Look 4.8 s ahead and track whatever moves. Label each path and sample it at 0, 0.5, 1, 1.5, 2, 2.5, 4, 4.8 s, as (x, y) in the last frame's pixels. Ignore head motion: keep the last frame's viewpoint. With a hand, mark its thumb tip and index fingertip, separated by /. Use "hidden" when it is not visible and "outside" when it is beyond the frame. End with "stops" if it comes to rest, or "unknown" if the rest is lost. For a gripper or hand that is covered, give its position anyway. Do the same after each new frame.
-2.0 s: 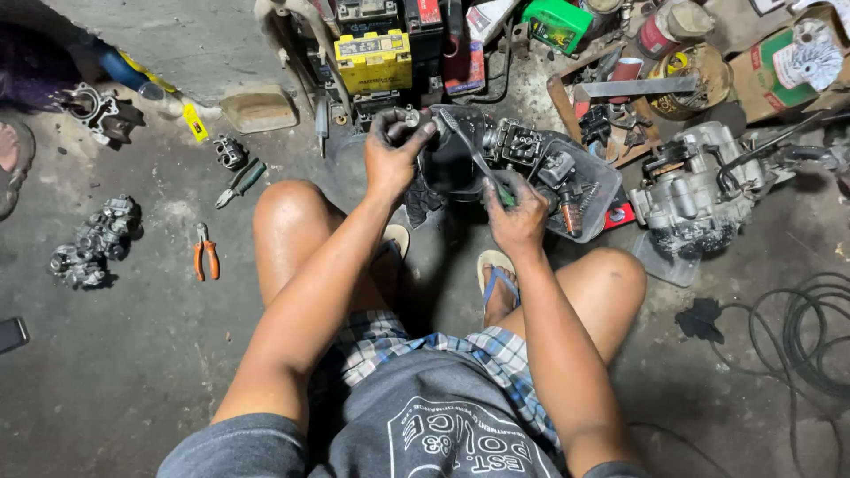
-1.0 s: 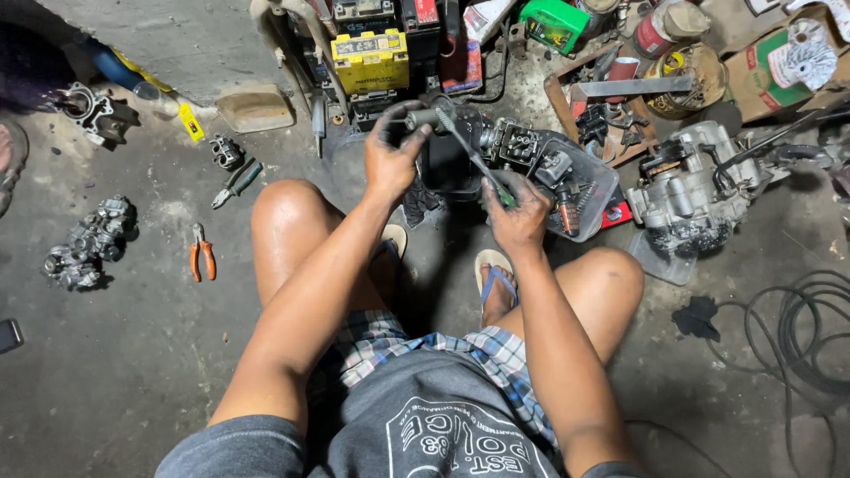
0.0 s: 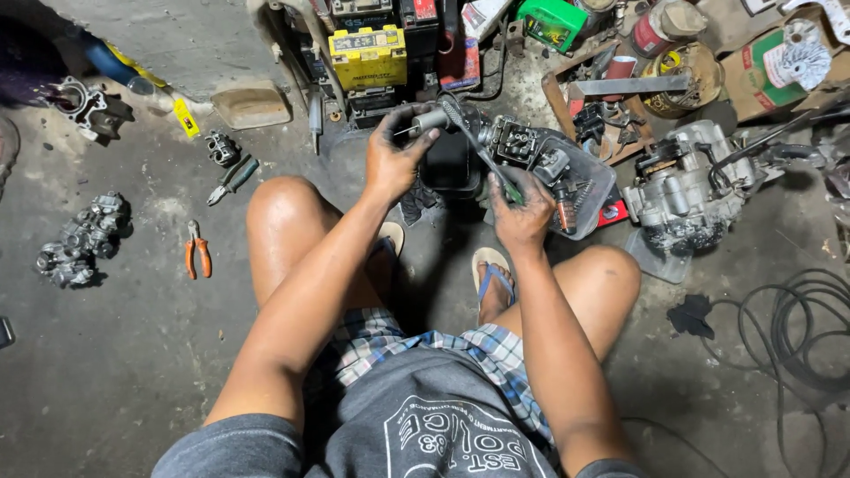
metal carburetor slide with black diaphragm: (430, 119) (421, 110) (426, 119) (441, 131) (438, 129) (444, 141) (438, 131) (435, 118)
left hand: (443, 131)/(428, 107) (414, 108)/(404, 115) (428, 116)/(416, 119) (450, 134)/(446, 138) (435, 132)/(436, 133) (437, 136)/(442, 136) (444, 142)/(437, 134) (432, 125)/(437, 126)

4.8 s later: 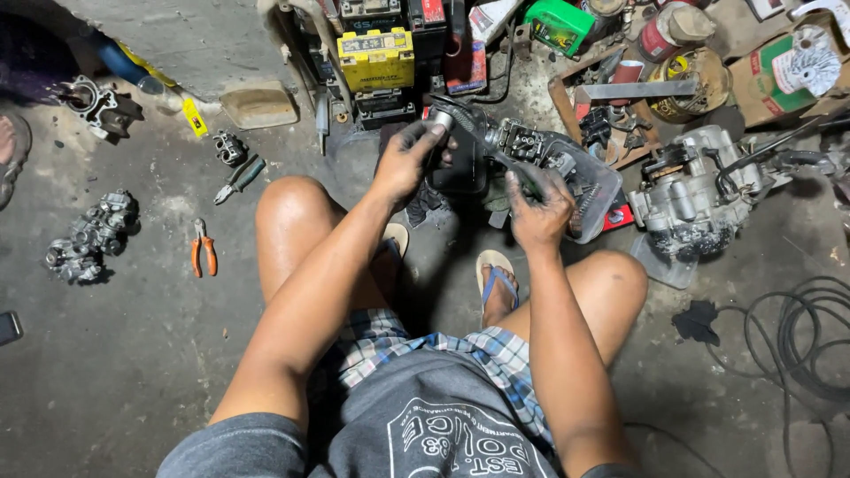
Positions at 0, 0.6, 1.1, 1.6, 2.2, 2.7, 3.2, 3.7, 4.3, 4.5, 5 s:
green-handled toothbrush: (498, 155) (495, 156) (496, 155) (497, 154) (486, 173) (501, 159) (493, 156) (489, 177) (487, 176) (493, 167) (513, 159)
metal carburetor slide with black diaphragm: (444, 119) (443, 125) (441, 123) (437, 122) (434, 111) (438, 119) (443, 128) (431, 135) (432, 134) (440, 141) (437, 122)
left hand: (441, 127)/(445, 127) (439, 127)/(444, 126) (444, 134)/(439, 126) (427, 116)/(441, 126) (432, 128)/(429, 111) (436, 143)/(425, 111) (431, 153)/(416, 117) (430, 151)/(418, 119) (432, 157)/(414, 119) (443, 167)/(428, 126) (434, 148)/(418, 116)
right hand: (511, 175)/(515, 169) (506, 175)/(512, 168) (507, 177)/(513, 172) (511, 175)/(516, 170) (493, 198)/(500, 186) (513, 185)/(514, 173) (512, 182)/(513, 171) (511, 198)/(508, 192) (509, 200)/(507, 191) (513, 195)/(510, 185) (529, 187)/(527, 178)

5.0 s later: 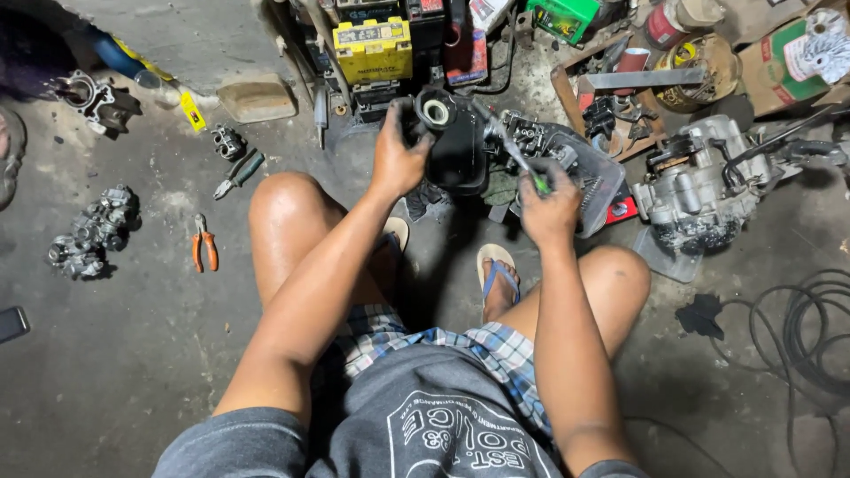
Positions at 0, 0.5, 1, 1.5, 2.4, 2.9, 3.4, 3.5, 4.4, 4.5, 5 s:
green-handled toothbrush: (511, 149) (474, 190) (503, 159) (497, 160) (499, 157) (498, 158) (498, 158) (498, 156) (496, 161) stops
metal carburetor slide with black diaphragm: (433, 112) (435, 120) (440, 119) (449, 110) (451, 117) (449, 111) (450, 116) (456, 118) (452, 125) (449, 125) (452, 134)
left hand: (431, 139)/(414, 106) (447, 139)/(430, 126) (443, 131)/(435, 126) (455, 124)/(450, 124) (449, 123)/(454, 123) (444, 124)/(444, 116) (439, 116)/(453, 125) (450, 126)/(457, 128) (457, 131)/(450, 119) (453, 123)/(451, 119) (463, 150)/(449, 124)
right hand: (528, 177)/(526, 167) (478, 202)/(488, 197) (517, 191)/(518, 178) (513, 187)/(515, 192) (519, 181)/(522, 181) (514, 181)/(518, 183) stops

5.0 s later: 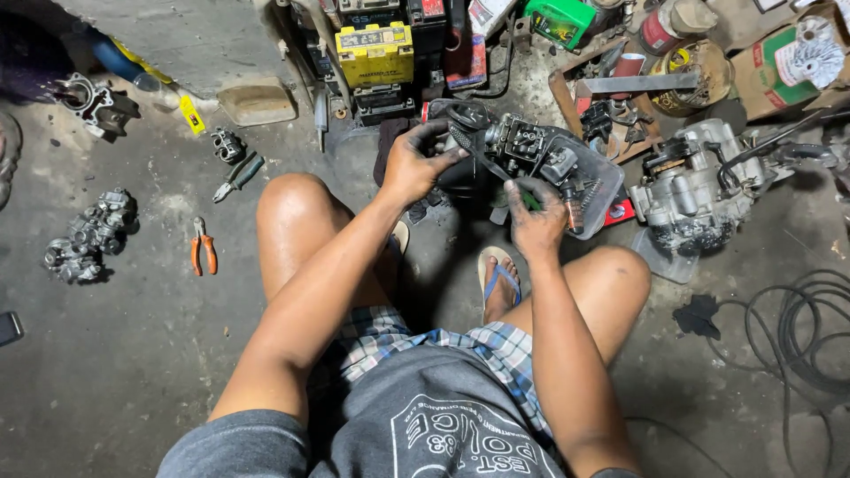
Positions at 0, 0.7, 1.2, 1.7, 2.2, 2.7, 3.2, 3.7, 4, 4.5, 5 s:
metal carburetor slide with black diaphragm: (453, 138) (449, 143) (445, 142) (447, 135) (445, 140) (438, 119) (443, 117) (452, 124) (454, 126) (446, 129) (443, 125)
left hand: (463, 154)/(449, 129) (460, 151)/(452, 133) (453, 149)/(442, 128) (456, 146)/(444, 127) (453, 148)/(440, 134) (430, 118)/(425, 116) (445, 129)/(435, 115) (456, 140)/(444, 121) (457, 147)/(444, 125) (452, 144)/(433, 114) (443, 143)/(421, 101)

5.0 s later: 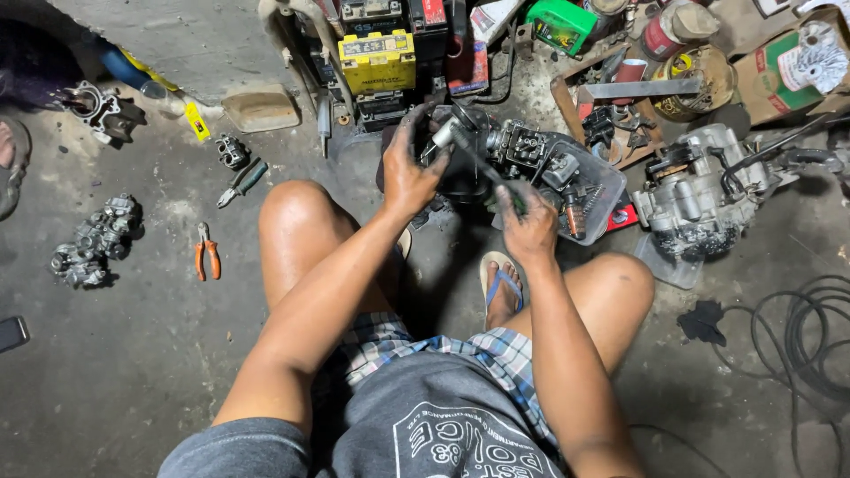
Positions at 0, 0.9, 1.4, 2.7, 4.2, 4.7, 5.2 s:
green-handled toothbrush: (487, 170) (491, 171) (499, 172) (488, 200) (519, 171) (503, 160) (486, 170)
metal carburetor slide with black diaphragm: (446, 131) (441, 124) (444, 126) (453, 125) (470, 125) (461, 116) (451, 109)
left hand: (446, 150)/(424, 108) (446, 141)/(417, 100) (444, 145)/(422, 103) (443, 138)/(437, 119) (451, 123)/(466, 134) (446, 116)/(454, 129) (441, 121)/(440, 120)
right hand: (501, 193)/(499, 190) (506, 193)/(503, 195) (512, 196)/(512, 196) (496, 205)/(502, 204) (529, 182)/(522, 183) (518, 181)/(517, 182) (495, 185)/(502, 178)

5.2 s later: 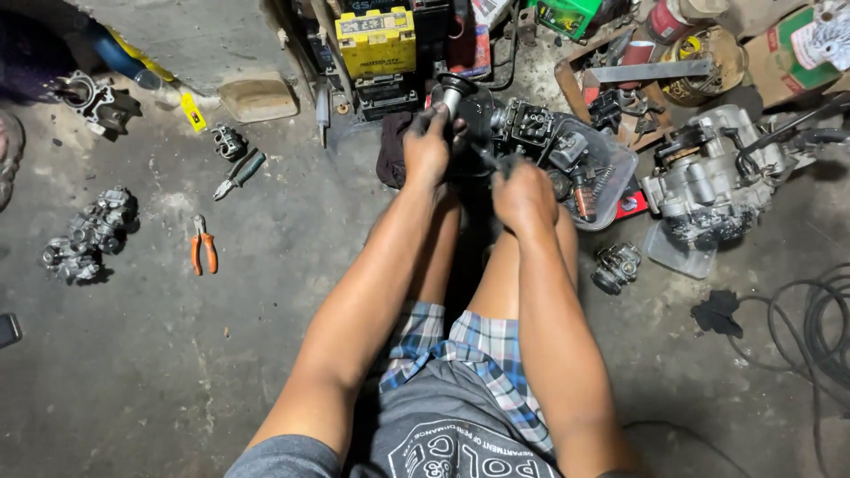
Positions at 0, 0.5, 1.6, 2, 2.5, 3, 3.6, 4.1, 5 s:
green-handled toothbrush: (489, 159) (507, 148) (500, 147) (493, 158) (491, 156) (492, 155) (498, 148) (499, 150) (486, 175)
left hand: (441, 110)/(440, 109) (460, 115)/(458, 112) (442, 113)/(448, 113) (439, 109)/(450, 115) (444, 111)/(451, 114) (445, 115)/(451, 114) (442, 111)/(449, 112) (455, 117)/(454, 109) (443, 116)/(439, 109)
right hand: (498, 174)/(505, 168) (515, 172)/(528, 168) (518, 173)/(513, 174) (511, 177)/(509, 179) (510, 177)/(509, 179) (512, 178)/(510, 179) (519, 174)/(514, 175) (521, 175)/(516, 176) (500, 189)/(507, 184)

